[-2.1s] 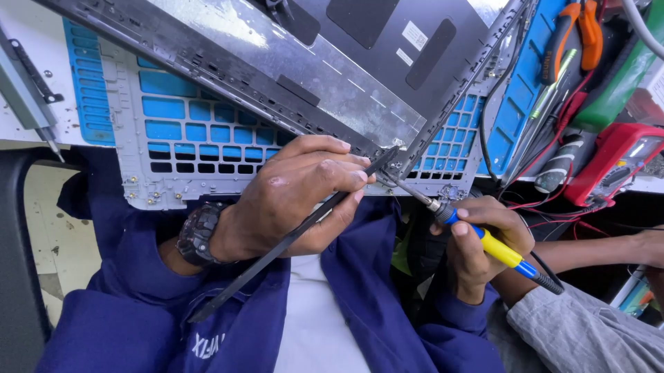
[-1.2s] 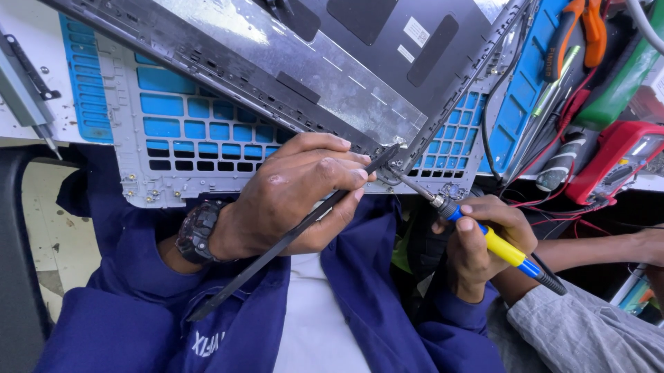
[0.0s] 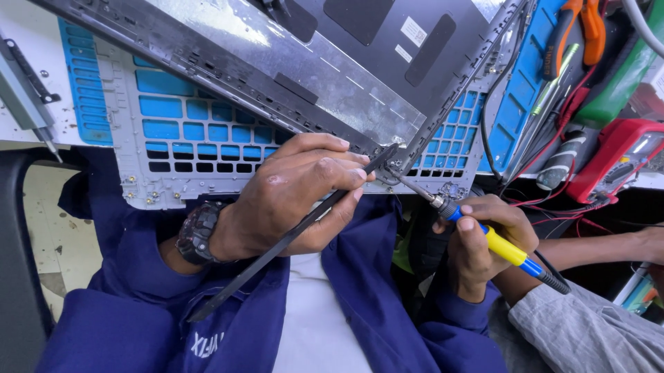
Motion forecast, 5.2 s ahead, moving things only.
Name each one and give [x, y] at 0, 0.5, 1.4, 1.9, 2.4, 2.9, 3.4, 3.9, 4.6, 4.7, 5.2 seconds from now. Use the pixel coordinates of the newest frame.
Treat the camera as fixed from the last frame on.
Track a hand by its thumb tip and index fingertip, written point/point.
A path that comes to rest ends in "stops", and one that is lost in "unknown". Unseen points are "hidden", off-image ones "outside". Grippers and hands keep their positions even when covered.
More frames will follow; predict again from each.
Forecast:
blue and yellow soldering iron: [481, 231] [479, 233] [508, 217] [498, 193] [498, 193] [500, 196] [483, 240] [471, 236] stops
long black plastic strip: [295, 233] [295, 233] [296, 228] [300, 228] [299, 229] [300, 228] [299, 228] [327, 214] [325, 214] stops
right hand: [462, 214]/[467, 211] [459, 215]/[465, 215] [487, 223]/[501, 206] [476, 196]/[475, 182] [477, 192]/[476, 181] [479, 196]/[476, 183] [490, 235]/[491, 232] [448, 222]/[465, 221] stops

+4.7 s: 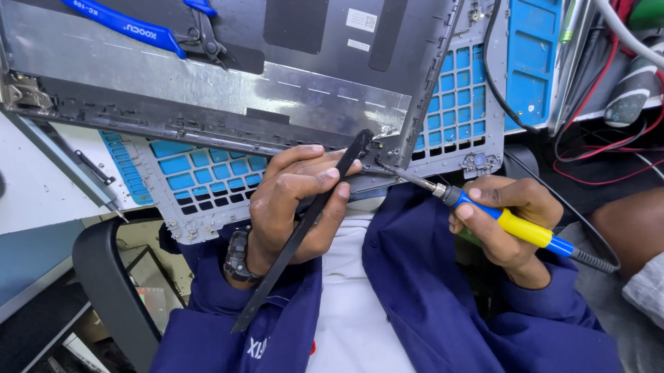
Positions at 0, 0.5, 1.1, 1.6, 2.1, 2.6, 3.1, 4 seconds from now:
blue and yellow soldering iron: [494, 213] [496, 216] [493, 215] [491, 219] [483, 239] [459, 259] [438, 265] [496, 219]
right hand: [459, 205]/[481, 200] [462, 206]/[484, 203] [463, 203]/[484, 200] [459, 206]/[483, 207] [449, 225]/[474, 222] [433, 234]/[450, 243] [419, 238]/[427, 244] [464, 212]/[478, 203]

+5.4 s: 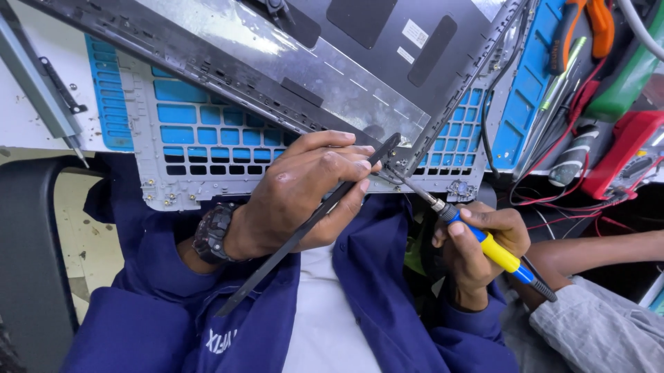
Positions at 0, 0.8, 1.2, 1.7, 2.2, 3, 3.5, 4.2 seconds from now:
blue and yellow soldering iron: [479, 237] [455, 257] [454, 257] [449, 256] [454, 256] [452, 257] [454, 261] [462, 255]
right hand: [455, 221]/[468, 221] [432, 238]/[445, 241] [431, 237]/[443, 237] [427, 235]/[441, 237] [432, 238]/[446, 239] [429, 235]/[444, 240] [431, 239]/[444, 242] [439, 236]/[452, 238]

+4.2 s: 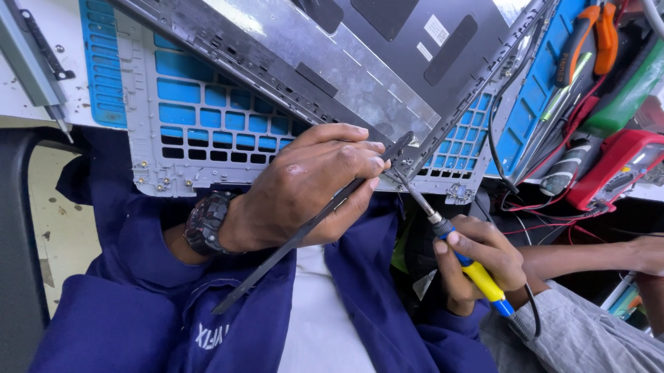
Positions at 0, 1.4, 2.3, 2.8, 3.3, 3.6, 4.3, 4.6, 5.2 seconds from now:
blue and yellow soldering iron: [465, 258] [467, 258] [488, 249] [514, 210] [500, 214] stops
right hand: [442, 238]/[456, 240] [443, 236]/[457, 238] [461, 234]/[477, 230] [491, 208]/[494, 196] [474, 209]/[481, 198] stops

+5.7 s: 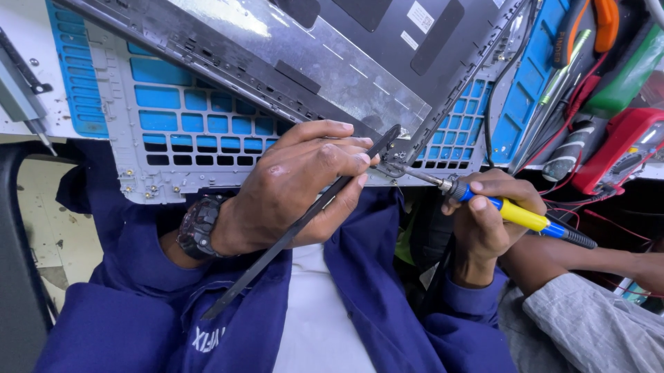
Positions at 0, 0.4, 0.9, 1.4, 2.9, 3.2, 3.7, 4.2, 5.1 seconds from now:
blue and yellow soldering iron: [496, 205] [501, 207] [501, 206] [503, 204] [505, 205] [524, 215] [561, 168] [510, 152] [610, 216]
left hand: [364, 173]/[360, 175] [365, 174]/[362, 176] [364, 173]/[363, 174] [367, 174]/[362, 175] [366, 173]/[362, 172] [365, 177]/[360, 179] [347, 166]/[338, 171] [342, 165]/[341, 165] [343, 164]/[340, 164]
right hand: [474, 198]/[475, 188] [480, 200]/[480, 189] [478, 199]/[479, 189] [481, 196]/[480, 188] [484, 196]/[484, 190] [500, 207]/[509, 196] [545, 161]/[528, 159] [490, 148]/[490, 146] [619, 251]/[567, 206]

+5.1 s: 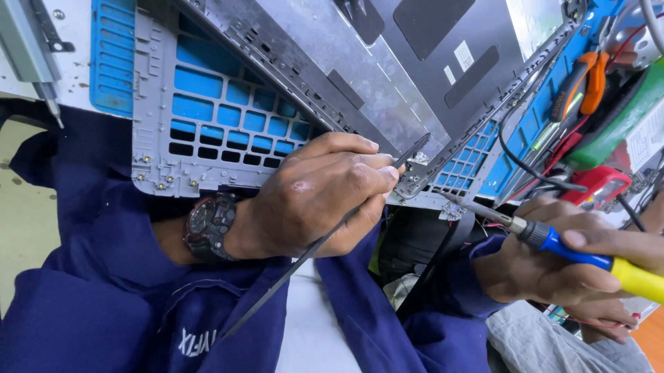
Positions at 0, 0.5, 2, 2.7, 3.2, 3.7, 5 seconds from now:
blue and yellow soldering iron: [600, 261] [570, 243] [531, 236] [565, 256] [493, 275] [512, 280] [479, 261]
long black plastic strip: [328, 234] [325, 236] [326, 235] [325, 235] [342, 231] [352, 226] [382, 217]
left hand: [389, 185]/[390, 185] [388, 187]/[388, 186] [387, 187]/[389, 184] [389, 186]/[385, 189] [402, 186]/[400, 182] [399, 185]/[394, 181] [413, 184]/[409, 180]
right hand: [610, 294]/[559, 246] [564, 251]/[554, 225] [521, 232]/[518, 221] [556, 248]/[552, 237] [477, 255]/[482, 248] [494, 264]/[504, 258] [456, 245]/[468, 242]

